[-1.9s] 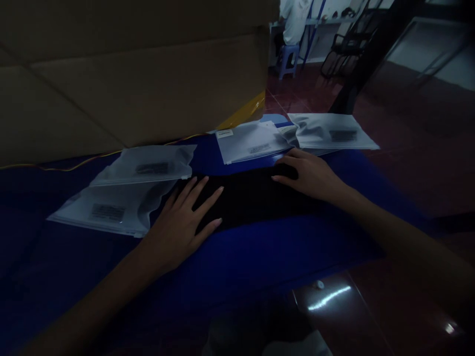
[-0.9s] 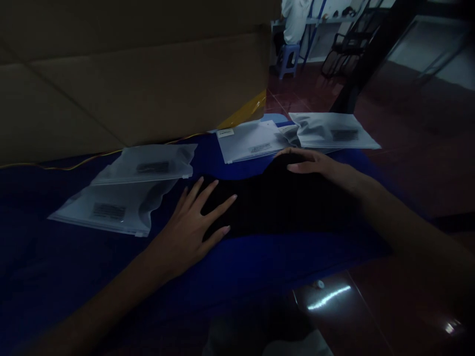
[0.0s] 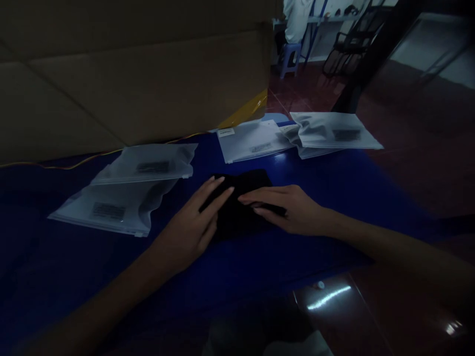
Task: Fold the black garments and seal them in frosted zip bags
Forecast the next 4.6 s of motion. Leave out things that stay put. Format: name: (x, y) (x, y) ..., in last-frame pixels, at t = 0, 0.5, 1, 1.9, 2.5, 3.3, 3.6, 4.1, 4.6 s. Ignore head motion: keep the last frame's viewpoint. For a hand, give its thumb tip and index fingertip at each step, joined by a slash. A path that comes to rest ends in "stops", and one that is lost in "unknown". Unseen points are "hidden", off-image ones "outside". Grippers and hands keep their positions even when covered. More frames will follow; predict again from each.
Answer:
black garment: (241, 205) (242, 205) (249, 197) (250, 193) (240, 209) (245, 201) (243, 196) (236, 217) (239, 218)
left hand: (219, 215)/(233, 184) (227, 224)/(238, 193) (231, 243)/(250, 214) (232, 246)/(249, 214) (233, 236)/(246, 213) (227, 230)/(243, 201) (227, 222)/(234, 184) (225, 183)/(226, 155) (235, 176)/(231, 156)
right hand: (258, 214)/(234, 202) (255, 218)/(234, 192) (271, 192)/(251, 177) (269, 190)/(260, 153) (257, 242)/(238, 223) (255, 225)/(255, 197) (266, 201)/(251, 194) (266, 219)/(250, 215) (268, 220)/(252, 214)

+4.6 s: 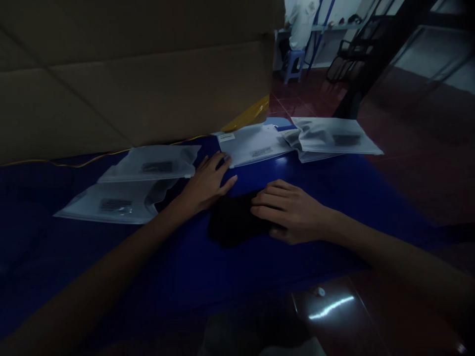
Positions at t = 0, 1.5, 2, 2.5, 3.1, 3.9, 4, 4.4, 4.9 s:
black garment: (237, 220) (237, 216) (234, 222) (247, 211) (246, 213) (240, 193) (240, 193) (239, 193) (249, 187)
frosted zip bag with white label: (253, 144) (241, 168) (245, 174) (242, 173) (239, 176) (237, 182) (237, 182) (237, 182) (249, 176)
left hand: (235, 178)/(232, 159) (218, 193)/(224, 189) (219, 199)/(229, 191) (226, 200)/(232, 199) (226, 204)/(234, 204) (234, 209)/(245, 205) (232, 209)/(246, 196) (226, 203)/(245, 183) (225, 198)/(237, 191)
right hand: (266, 222)/(250, 216) (263, 213)/(252, 214) (259, 216)/(250, 215) (273, 193)/(255, 183) (266, 201)/(244, 195) (267, 194)/(249, 189) (266, 195)/(248, 190) (250, 209)/(245, 190) (257, 202)/(255, 186)

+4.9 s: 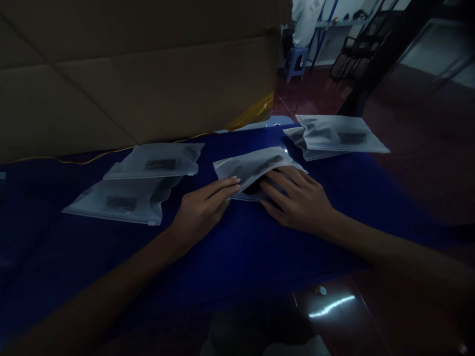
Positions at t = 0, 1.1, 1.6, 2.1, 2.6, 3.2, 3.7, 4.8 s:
frosted zip bag with white label: (256, 172) (254, 170) (250, 168) (285, 194) (349, 180) (355, 178) stops
frosted zip bag with white label: (158, 160) (158, 160) (158, 160) (158, 160) (160, 159) (175, 161) (221, 177) (241, 168)
left hand: (230, 195)/(242, 188) (229, 200)/(243, 197) (210, 201)/(226, 205) (243, 218)/(244, 211) (199, 181)/(189, 159) (199, 178)/(213, 176) (237, 203)/(249, 201) (213, 188)/(212, 193)
right hand: (262, 199)/(260, 184) (274, 185)/(271, 191) (293, 177)/(289, 175) (255, 222)/(253, 194) (291, 190)/(290, 178) (276, 187)/(279, 185) (264, 201)/(262, 200) (283, 187)/(279, 192)

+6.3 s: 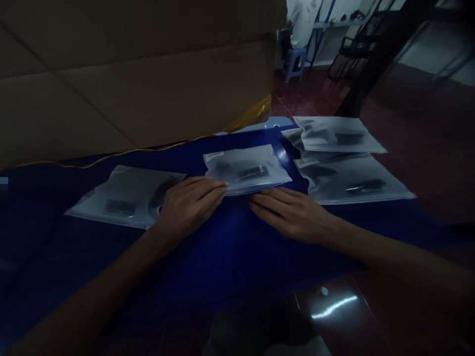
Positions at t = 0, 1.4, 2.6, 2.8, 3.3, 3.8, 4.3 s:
frosted zip bag with white label: (245, 169) (255, 190) (237, 153) stops
black garment: hidden (250, 225) (252, 202) (253, 198) (240, 197) (246, 198) (252, 193)
left hand: (223, 191)/(229, 190) (240, 217)/(245, 193) (246, 220)/(239, 165) (241, 213)/(231, 161) (212, 199)/(229, 196) (229, 205)/(235, 175) (230, 211)/(230, 158)
right hand: (265, 208)/(252, 205) (264, 248)/(255, 239) (263, 195)/(260, 195) (264, 179)/(280, 197) (267, 194)/(250, 182) (249, 225)/(241, 212) (275, 186)/(274, 157)

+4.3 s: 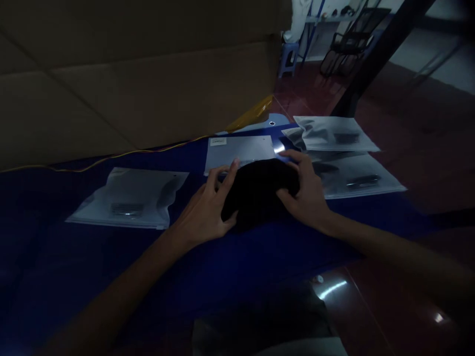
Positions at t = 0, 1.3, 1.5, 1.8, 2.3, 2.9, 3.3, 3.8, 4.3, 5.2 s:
black garment: (258, 192) (237, 195) (236, 190) (252, 216) (248, 213) (247, 219) (242, 213) stops
left hand: (236, 210)/(237, 159) (202, 170)/(203, 171) (194, 169)/(199, 167) (197, 259)/(228, 238) (243, 226)/(238, 186) (239, 234)/(236, 188) (236, 221)/(236, 184) unknown
right hand: (280, 185)/(279, 157) (272, 187)/(273, 178) (273, 184)/(266, 166) (302, 236)/(284, 216) (283, 189)/(272, 183) (264, 211)/(250, 183) (263, 199)/(249, 178) (261, 204)/(252, 175) stops

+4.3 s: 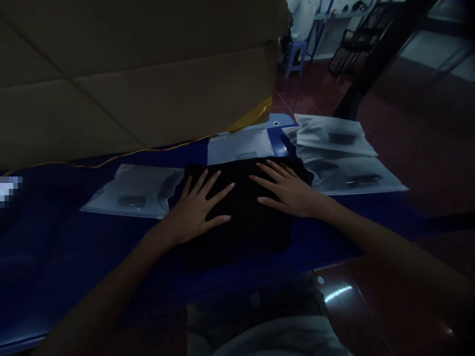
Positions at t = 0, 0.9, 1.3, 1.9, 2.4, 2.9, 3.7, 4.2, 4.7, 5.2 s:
black garment: (241, 210) (243, 210) (244, 209) (245, 197) (243, 195) (242, 191) (247, 190) (247, 192) (257, 196) (259, 199)
right hand: (258, 201)/(250, 176) (261, 200)/(252, 176) (272, 261)/(256, 221) (273, 209)/(273, 218) (275, 178)/(263, 171) (270, 180)/(259, 177) (270, 181)/(270, 161) (273, 176)/(271, 170) (275, 176)/(274, 167) (281, 183)/(258, 162)

